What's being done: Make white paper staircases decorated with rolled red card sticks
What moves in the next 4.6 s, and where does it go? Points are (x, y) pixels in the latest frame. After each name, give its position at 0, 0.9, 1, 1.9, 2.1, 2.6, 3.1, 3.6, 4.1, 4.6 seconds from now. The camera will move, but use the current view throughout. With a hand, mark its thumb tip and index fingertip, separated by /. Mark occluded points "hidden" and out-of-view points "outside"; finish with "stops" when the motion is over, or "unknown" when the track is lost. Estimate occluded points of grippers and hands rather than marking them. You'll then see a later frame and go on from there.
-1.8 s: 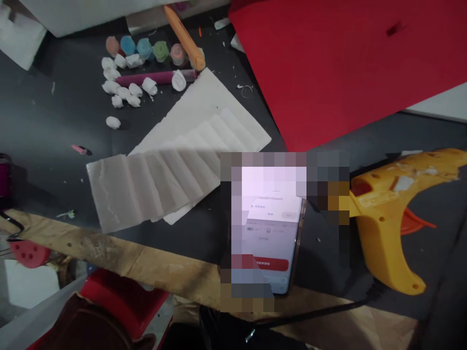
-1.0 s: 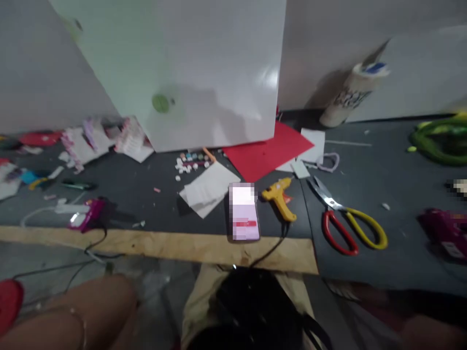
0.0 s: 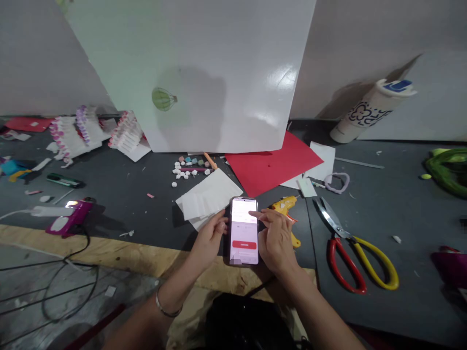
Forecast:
smartphone: (244, 231) (247, 233) (248, 233) (314, 179) (324, 160) (335, 152) (337, 152) (337, 153) (333, 153) (328, 150)
left hand: (224, 221)/(225, 210) (238, 220)/(240, 219) (240, 221)/(240, 219) (295, 171)/(290, 161) (278, 172)/(274, 170) (252, 188)/(252, 199) stops
right hand: (268, 233)/(256, 216) (272, 237)/(279, 233) (273, 237)/(280, 233) (323, 182)/(296, 180) (338, 163)/(309, 161) (340, 159)/(318, 155) (332, 176)/(327, 151) (328, 172)/(324, 152) (326, 172)/(321, 153) (322, 168)/(317, 150)

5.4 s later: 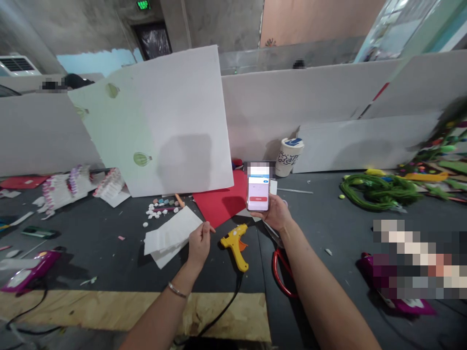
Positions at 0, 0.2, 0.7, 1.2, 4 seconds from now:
smartphone: (258, 187) (256, 187) (254, 182) (254, 183) (251, 174)
left hand: (208, 223)/(214, 235) (207, 223)/(213, 234) (266, 206)/(266, 199) (267, 209)/(266, 201) unknown
right hand: (264, 195)/(256, 191) (266, 193)/(255, 190) (265, 195)/(256, 193) (265, 194)/(254, 192) (224, 169)/(225, 170)

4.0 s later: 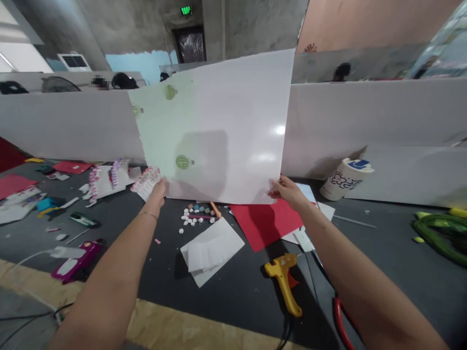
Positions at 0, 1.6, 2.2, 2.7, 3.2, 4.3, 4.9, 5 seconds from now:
smartphone: (306, 193) (306, 193) (304, 188) (306, 163) (305, 168) stops
large white and green board: (215, 131) (186, 127) stops
white paper staircase on backing sheet: (210, 250) (210, 250) (210, 250) (210, 250) (210, 250) (229, 255) stops
right hand: (271, 181)/(271, 183) (306, 201)/(321, 195) (294, 190)/(314, 177) (294, 172)/(313, 162) (299, 183)/(320, 168) (293, 304)/(281, 289) (290, 307)/(281, 291) (299, 295)/(291, 276)

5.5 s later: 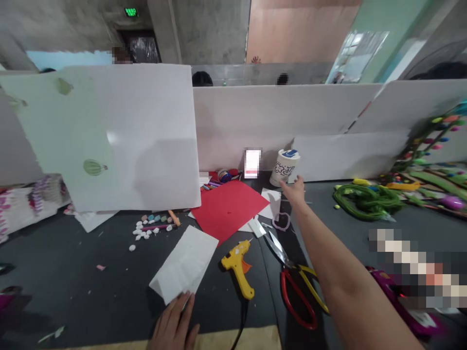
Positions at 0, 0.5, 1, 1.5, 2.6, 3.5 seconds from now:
white paper staircase on backing sheet: (184, 264) (191, 264) (196, 259) (185, 248) (168, 292) (165, 293)
left hand: (194, 325)/(195, 297) (189, 343)/(200, 319) (175, 290)/(169, 269) (171, 284)/(160, 267) (156, 251)/(163, 244) (131, 314)/(139, 302)

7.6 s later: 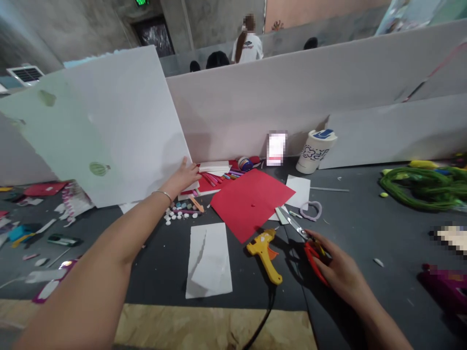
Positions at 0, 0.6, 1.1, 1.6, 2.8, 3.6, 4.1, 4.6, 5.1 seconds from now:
large white and green board: (102, 131) (120, 134) stops
red card sheet: (252, 202) (251, 201) (252, 199) (244, 150) (321, 224) stops
scissors with red and yellow handles: (309, 245) (310, 245) (319, 241) (342, 232) (355, 238) (346, 241) (340, 241) (334, 242) (363, 249)
left hand: (193, 177)/(202, 181) (221, 190)/(219, 190) (230, 186)/(230, 186) (214, 144)/(212, 139) (190, 262)/(197, 247) (198, 285)/(211, 268) (153, 276)/(162, 261) (171, 279)/(175, 259) (243, 230)/(242, 236)
right hand: (310, 255)/(304, 234) (312, 256)/(304, 235) (317, 249)/(313, 230) (338, 244)/(340, 225) (347, 250)/(359, 229) (338, 254)/(348, 231) unknown

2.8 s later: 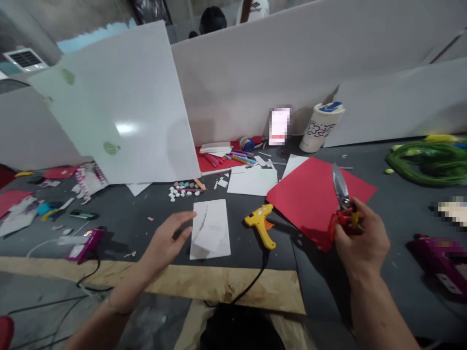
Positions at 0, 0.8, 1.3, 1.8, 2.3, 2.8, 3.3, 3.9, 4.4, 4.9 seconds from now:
red card sheet: (317, 199) (317, 199) (317, 199) (317, 199) (317, 199) (299, 192) (196, 149) (161, 185) (296, 260) (396, 283)
scissors with red and yellow handles: (345, 208) (336, 211) (330, 212) (324, 213) (352, 219) (373, 235) (368, 237) stops
left hand: (190, 228)/(196, 217) (198, 249)/(210, 235) (160, 242)/(166, 230) (175, 245)/(178, 230) (239, 204)/(238, 209) (266, 176)/(264, 175) (152, 159)/(148, 162) (108, 229)/(104, 219) outside (268, 257)/(268, 241)
right hand: (336, 219)/(350, 200) (326, 223)/(340, 202) unknown

